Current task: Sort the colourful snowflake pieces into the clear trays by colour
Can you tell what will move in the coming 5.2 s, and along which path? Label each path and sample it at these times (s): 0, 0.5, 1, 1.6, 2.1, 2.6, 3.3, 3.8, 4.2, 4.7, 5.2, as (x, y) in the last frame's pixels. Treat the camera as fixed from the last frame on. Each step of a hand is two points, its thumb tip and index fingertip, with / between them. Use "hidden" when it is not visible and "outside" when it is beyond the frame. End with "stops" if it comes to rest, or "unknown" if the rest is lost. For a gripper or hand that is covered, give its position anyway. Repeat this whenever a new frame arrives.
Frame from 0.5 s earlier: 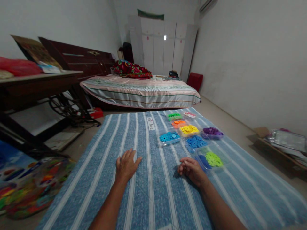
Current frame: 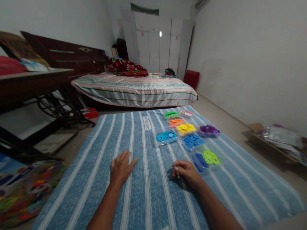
clear plastic tray: (207, 158) (207, 158) (207, 158) (207, 158) (206, 159) (204, 159) (150, 152) (145, 147) (144, 142) (197, 158) (213, 165)
left hand: (133, 159)/(131, 154) (131, 160)/(131, 155) (131, 160)/(131, 155) (130, 160)/(131, 155) (130, 160)/(131, 155) (131, 160)/(131, 157) (130, 152)/(138, 150) unknown
right hand: (174, 168)/(172, 168) (170, 170)/(170, 170) (175, 190)/(175, 193) (211, 176)/(211, 183) (215, 156)/(216, 162) (208, 161)/(212, 158) (157, 149)/(165, 138) (153, 153)/(155, 140) (154, 147)/(157, 135) (207, 154)/(215, 151) unknown

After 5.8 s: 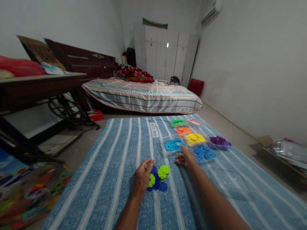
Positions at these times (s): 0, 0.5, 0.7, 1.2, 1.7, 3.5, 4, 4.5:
clear plastic tray: (173, 146) (167, 148) (162, 151) (160, 148) (169, 144) stops
clear plastic tray: (204, 154) (204, 154) (204, 154) (204, 154) (204, 154) (156, 151) (152, 146) (164, 141)
left hand: (154, 162)/(152, 161) (140, 157)/(148, 159) (134, 159)/(146, 156) (135, 156)/(147, 158) (148, 157)/(150, 158) unknown
right hand: (181, 144)/(179, 150) (174, 152)/(173, 149) (168, 154)/(169, 147) (169, 152)/(170, 146) (178, 147)/(178, 151) (165, 159)/(166, 148) (161, 154)/(162, 144) (169, 149)/(172, 142)

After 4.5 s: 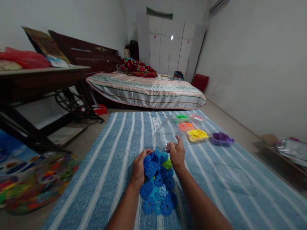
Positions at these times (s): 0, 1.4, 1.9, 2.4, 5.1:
clear plastic tray: (166, 135) (203, 153) stops
clear plastic tray: (222, 139) (221, 138) (228, 134) (191, 137) hidden
clear plastic tray: (197, 135) (197, 135) (197, 135) (197, 135) (200, 130)
right hand: (170, 142)/(174, 136) (228, 134)/(230, 138) (239, 128)/(238, 130) (202, 133)/(202, 132) (207, 124)/(208, 126)

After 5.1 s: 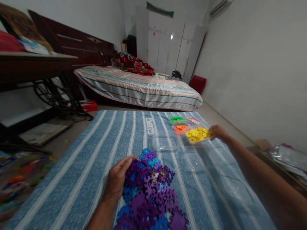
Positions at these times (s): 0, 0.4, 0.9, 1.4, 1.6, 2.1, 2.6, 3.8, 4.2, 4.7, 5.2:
clear plastic tray: (198, 135) (178, 141) (147, 153) (148, 149) (147, 147) (161, 138) (163, 141) (146, 153) (136, 160) (143, 153) (158, 144)
left hand: (133, 158)/(135, 158) (131, 158)/(136, 156) (124, 159)/(132, 155) (123, 158)/(133, 156) (124, 158)/(134, 157) (130, 158)/(135, 157) (132, 158)/(133, 156) (153, 169)/(152, 159) (155, 172)/(157, 156) (156, 168)/(152, 161) (141, 163)/(142, 160)
right hand: (205, 129)/(206, 131) (190, 131)/(188, 134) (163, 144)/(158, 140) (165, 141)/(158, 135) (167, 140)/(159, 134) (181, 131)/(175, 126) (183, 138)/(176, 134) (166, 151)/(159, 145) (154, 160)/(148, 153) (163, 151)/(156, 144) (178, 139)/(173, 132)

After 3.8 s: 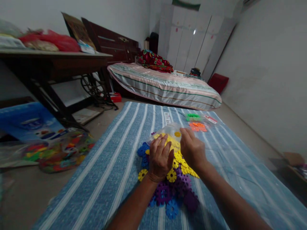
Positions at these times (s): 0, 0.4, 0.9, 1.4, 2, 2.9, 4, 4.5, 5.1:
clear plastic tray: (168, 136) (159, 140) (165, 136) (178, 131) (176, 134) (173, 132) (212, 135) stops
clear plastic tray: (198, 127) (198, 127) (198, 127) (198, 127) (198, 127) (198, 127) (198, 127) (198, 127) (191, 128)
left hand: (172, 151)/(172, 142) (173, 153)/(176, 140) (174, 151)/(170, 144) (162, 144)/(162, 143) (166, 147)/(165, 138) (165, 146)/(163, 151) (160, 144)/(160, 146) (158, 145)/(158, 144) (152, 143)/(151, 142)
right hand: (185, 137)/(179, 131) (175, 142)/(170, 136) (183, 136)/(177, 130) (196, 129)/(191, 122) (192, 133)/(187, 126) (191, 131)/(186, 126) (226, 132)/(226, 130) (209, 123)/(210, 124) unknown

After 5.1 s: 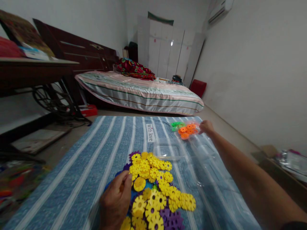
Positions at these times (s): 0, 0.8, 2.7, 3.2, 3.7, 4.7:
clear plastic tray: (177, 144) (143, 173) hidden hidden hidden hidden
clear plastic tray: (177, 125) (177, 125) (178, 126) (178, 123) (174, 128) (148, 159)
left hand: (129, 177)/(129, 175) (120, 174)/(129, 169) unknown

